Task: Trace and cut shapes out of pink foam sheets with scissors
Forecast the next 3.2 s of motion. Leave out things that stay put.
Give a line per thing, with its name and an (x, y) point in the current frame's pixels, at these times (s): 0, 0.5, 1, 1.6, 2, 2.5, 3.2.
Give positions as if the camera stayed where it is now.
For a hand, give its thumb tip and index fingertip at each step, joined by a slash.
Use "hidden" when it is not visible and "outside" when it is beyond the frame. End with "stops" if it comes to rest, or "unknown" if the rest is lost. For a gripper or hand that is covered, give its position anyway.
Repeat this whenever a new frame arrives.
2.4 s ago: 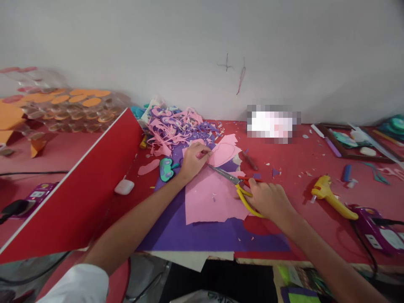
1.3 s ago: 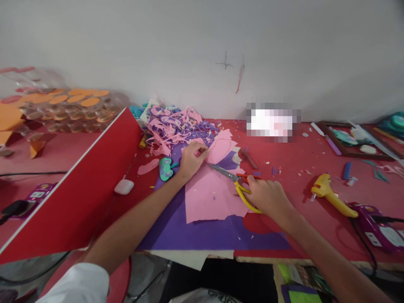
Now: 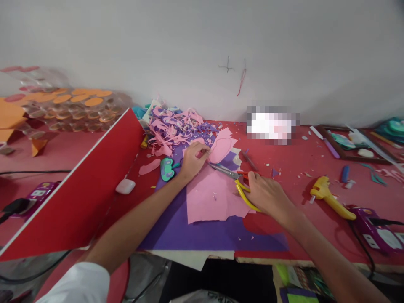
pink foam piece with traced outline: (220, 147) (220, 145) (215, 144) (215, 142) (206, 138) stops
left hand: (210, 151)/(209, 153) (209, 150)/(209, 152) (205, 149)/(206, 151) (204, 149)/(204, 151) (201, 147)/(200, 149) stops
right hand: (239, 184)/(251, 183) (237, 182)/(249, 181) (234, 184)/(246, 181) (232, 183)/(245, 183) (236, 182)/(249, 183) (234, 181)/(246, 179) (233, 179)/(245, 177)

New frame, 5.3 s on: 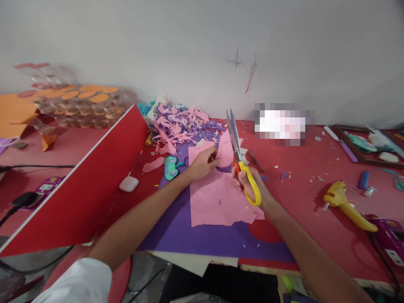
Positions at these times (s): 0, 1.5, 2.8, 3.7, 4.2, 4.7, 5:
scissors with yellow and red handles: (239, 159) (246, 161) (246, 165) (246, 165) (246, 164) (243, 164) (243, 164)
pink foam piece with traced outline: (225, 151) (231, 114) (222, 113) (222, 117) (221, 111) (220, 103) (221, 101)
left hand: (222, 160)/(216, 161) (235, 127)/(233, 123) (244, 128)/(239, 132) (243, 130)/(234, 139) (240, 124)/(230, 137) (233, 119)/(224, 131) (231, 119)/(220, 132)
right hand: (239, 169)/(234, 179) (243, 171)/(234, 176) (244, 179)/(234, 185) (245, 180)/(235, 184) (242, 181)/(237, 184) (241, 180)/(238, 186) (235, 179)/(239, 187)

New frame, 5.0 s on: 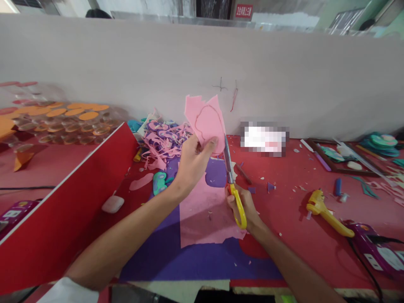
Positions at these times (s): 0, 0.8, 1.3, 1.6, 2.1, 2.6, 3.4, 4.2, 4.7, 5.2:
pink foam piece with traced outline: (207, 124) (216, 129) (223, 135) (223, 137) (224, 137) (217, 139) (222, 146) (220, 149) (221, 151) (220, 146)
left hand: (217, 139)/(208, 150) (222, 145)/(214, 154) (226, 150)/(218, 157) (227, 152)/(217, 160) (227, 152)/(214, 161) (224, 143)/(211, 155) (227, 150)/(210, 160) (224, 148)/(211, 157) (223, 151)/(209, 158) (224, 146)/(209, 155)
right hand: (225, 194)/(229, 201) (233, 185)/(225, 193) (233, 187)/(225, 186) (232, 190)/(225, 190) (233, 192)/(229, 198) (230, 194)/(225, 198) (231, 192)/(228, 198) (229, 191)/(226, 193) (230, 191)/(230, 198) (232, 191)/(229, 198)

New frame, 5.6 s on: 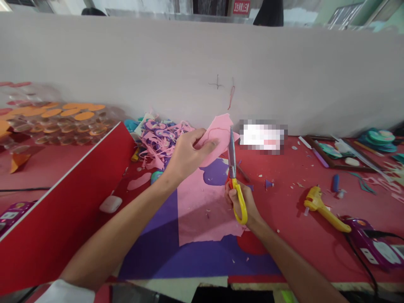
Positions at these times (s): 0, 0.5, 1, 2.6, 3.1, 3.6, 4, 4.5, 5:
scissors with yellow and red handles: (233, 174) (234, 175) hidden (227, 183) (228, 184) (229, 183) stops
pink foam piece with traced outline: (215, 141) (213, 133) (202, 127) (204, 135) (206, 136) stops
left hand: (217, 140)/(195, 149) (208, 132)/(202, 134) (191, 113)/(188, 112) (218, 145)/(214, 156) (218, 148)/(213, 158) (222, 147)/(218, 157) (221, 147)/(215, 157) (222, 152)/(219, 157) (219, 142)/(217, 149)

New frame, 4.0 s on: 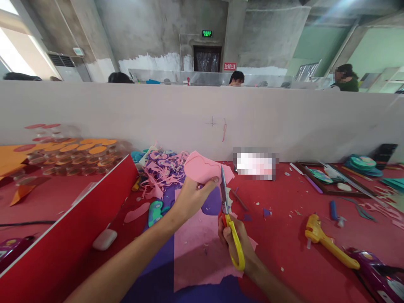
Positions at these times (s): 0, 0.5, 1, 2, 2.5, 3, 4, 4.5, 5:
pink foam piece with traced outline: (203, 169) (206, 170) (205, 169) (205, 169) (207, 167) (208, 167) (211, 169) stops
left hand: (217, 177)/(212, 187) (218, 182)/(216, 187) (215, 174)/(214, 179) (214, 175)/(212, 182) (213, 174)/(205, 185) (213, 174)/(203, 183) (210, 177)/(197, 183) stops
right hand: (224, 226)/(222, 233) (224, 225)/(218, 221) (224, 223)/(222, 229) (223, 224)/(222, 231) (223, 224)/(218, 223) (224, 221)/(222, 229) (223, 220)/(220, 226) (216, 225)/(221, 230) (223, 212)/(222, 223)

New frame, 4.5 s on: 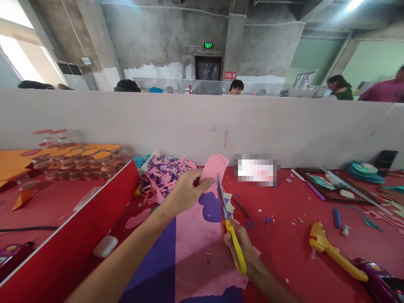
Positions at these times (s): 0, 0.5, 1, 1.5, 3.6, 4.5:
pink foam piece with traced outline: (213, 173) (215, 175) (215, 174) (221, 181) (217, 182) (219, 183)
left hand: (211, 179)/(200, 187) (213, 181)/(200, 189) (213, 181)/(201, 188) (223, 188)/(209, 196) (221, 182)/(217, 192) (223, 184)/(217, 196)
right hand: (219, 232)/(223, 237) (225, 218)/(224, 230) (225, 230)/(222, 232) (229, 232)/(221, 224) (229, 232)/(220, 224) unknown

